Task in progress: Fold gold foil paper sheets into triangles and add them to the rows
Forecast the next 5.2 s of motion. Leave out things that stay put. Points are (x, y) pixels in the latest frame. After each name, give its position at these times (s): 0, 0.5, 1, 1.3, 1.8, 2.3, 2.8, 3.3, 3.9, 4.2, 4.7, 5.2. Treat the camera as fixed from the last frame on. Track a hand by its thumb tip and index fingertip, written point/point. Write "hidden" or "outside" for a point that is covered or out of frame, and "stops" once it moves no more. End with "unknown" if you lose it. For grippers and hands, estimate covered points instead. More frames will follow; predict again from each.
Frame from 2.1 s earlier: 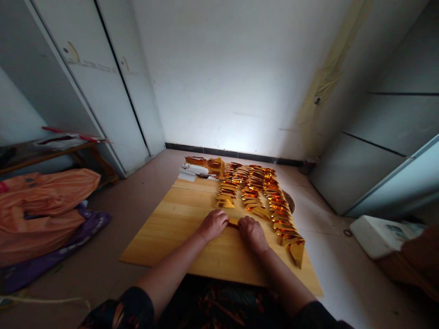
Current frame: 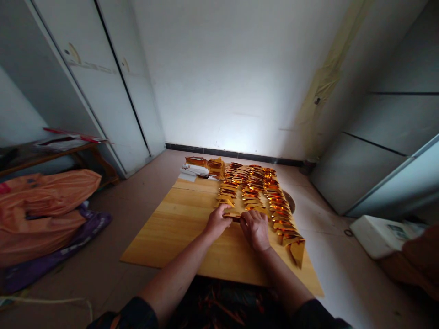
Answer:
folded gold foil piece: (234, 217) (235, 217) (235, 215) (236, 214) (239, 212) (267, 196) (267, 194) (268, 193) (241, 203) stops
left hand: (230, 219)/(231, 207) (228, 220)/(233, 207) (233, 218)/(231, 205) (233, 217)/(230, 204) (238, 216)/(235, 203) (240, 215)/(236, 201) (235, 221)/(234, 210) (235, 222)/(235, 211) (239, 206)/(239, 199) (237, 206)/(238, 201) (238, 207)/(237, 199) (240, 208)/(232, 194)
right hand: (243, 217)/(242, 220) (243, 216)/(242, 220) (243, 217)/(242, 214) (245, 215)/(245, 215) (251, 212)/(249, 215) (267, 195)/(266, 198) (268, 193)/(266, 194) (268, 192)/(266, 193) (248, 202)/(247, 205) (247, 203)/(247, 209) stops

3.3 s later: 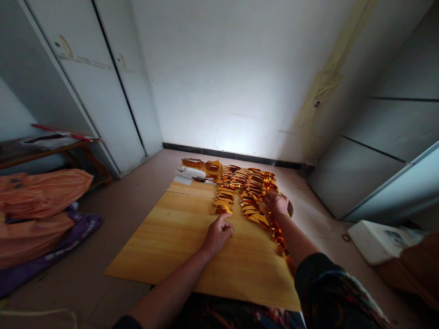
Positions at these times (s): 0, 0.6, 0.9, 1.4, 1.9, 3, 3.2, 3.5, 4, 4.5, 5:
folded gold foil piece: (267, 198) (239, 209) (239, 213) (239, 213) (237, 211) (235, 212) (236, 214) (236, 214) (234, 215) (230, 214) (230, 214)
left hand: (232, 229)/(232, 217) (237, 212)/(237, 205) (235, 212)/(236, 207) (236, 214)/(235, 204) (238, 215)/(230, 199) (234, 213)/(232, 205) (233, 213)/(231, 211) (232, 213)/(231, 210) (231, 212)/(231, 211) (236, 218)/(229, 210) (236, 219)/(231, 208)
right hand: (267, 197)/(265, 198) (246, 208)/(246, 212) (245, 209)/(245, 215) (248, 211)/(247, 216) (246, 212)/(247, 217) (241, 212)/(241, 217) (242, 212)/(241, 216) (242, 211)/(242, 216) (240, 214)/(241, 219) stops

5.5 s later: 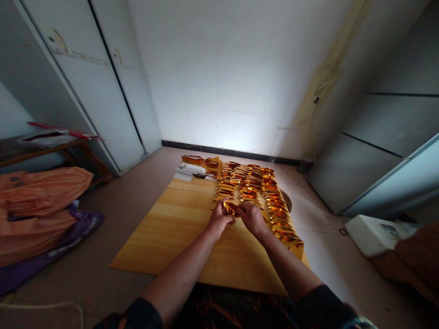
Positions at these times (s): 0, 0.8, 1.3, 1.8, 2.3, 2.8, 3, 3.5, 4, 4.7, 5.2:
left hand: (237, 215)/(230, 199) (234, 212)/(228, 200) (231, 213)/(228, 199) (233, 213)/(232, 199) (231, 212)/(231, 197) (230, 208)/(231, 210) (228, 207)/(229, 211) (230, 206)/(229, 206) (235, 216)/(226, 199) (232, 220)/(226, 198) (234, 220)/(226, 197)
right hand: (239, 208)/(235, 213) (239, 208)/(238, 213) (236, 210)/(237, 213) (234, 209)/(234, 214) (238, 209)/(238, 216) (235, 212)/(234, 216) (241, 216)/(244, 224) (241, 214)/(246, 223) (241, 212)/(243, 221) (240, 213)/(240, 217) (240, 212)/(239, 217)

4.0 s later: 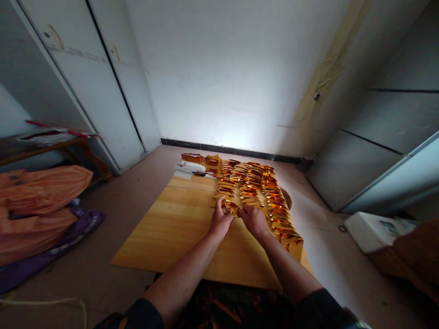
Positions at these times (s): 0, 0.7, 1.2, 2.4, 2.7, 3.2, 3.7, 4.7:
right hand: (240, 210)/(243, 219) (239, 211)/(239, 214) (239, 210)/(238, 215) (239, 209)/(239, 215) (237, 211)/(236, 218) (236, 208)/(235, 213) (236, 218)/(235, 214) (241, 213)/(238, 213)

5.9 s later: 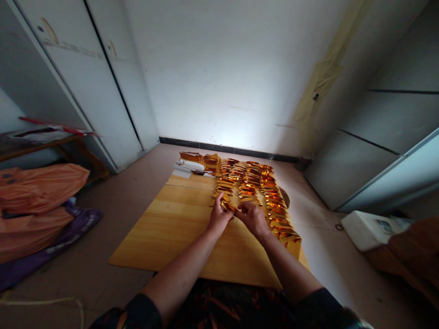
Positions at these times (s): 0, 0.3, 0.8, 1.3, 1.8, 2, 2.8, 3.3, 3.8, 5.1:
folded gold foil piece: (230, 207) (230, 207) (266, 194) (266, 192) (264, 189) (263, 189) hidden hidden hidden hidden
left hand: (235, 211)/(223, 193) (236, 210)/(224, 193) (234, 215)/(223, 197) (233, 218)/(223, 198) (232, 218)/(223, 199) (233, 219)/(223, 199) (225, 214)/(225, 204) (194, 175)/(197, 167) (202, 172)/(201, 170) (189, 173)/(192, 175)
right hand: (237, 212)/(238, 211) (240, 212)/(238, 213) (268, 194)/(268, 199) (266, 191)/(266, 194) (264, 189)/(264, 191) (264, 190)/(263, 191) (251, 195)/(247, 195) (224, 227)/(222, 231) (225, 230)/(223, 235) (224, 232)/(223, 238)

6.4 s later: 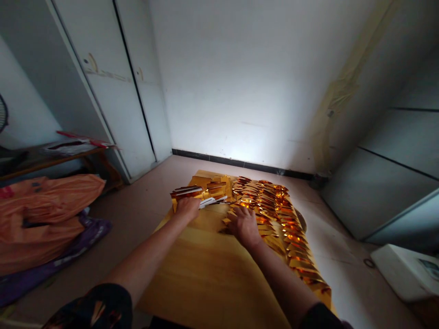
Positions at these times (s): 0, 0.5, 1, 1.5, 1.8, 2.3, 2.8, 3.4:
single gold foil sheet: hidden hidden hidden hidden hidden (192, 186) (194, 188) (229, 225)
left hand: (197, 210)/(199, 207) (201, 203)/(194, 206) (182, 196)/(175, 191) (184, 199)/(177, 193) (185, 200)/(179, 194) (186, 191)/(187, 195) (182, 183)/(183, 185) (212, 239)/(208, 239)
right hand: (228, 221)/(229, 222) (218, 209)/(224, 208) (216, 206)/(221, 200) (216, 202)/(219, 194) (218, 208)/(221, 204) (229, 266)/(227, 265) (231, 268)/(229, 269) (226, 284)/(222, 254)

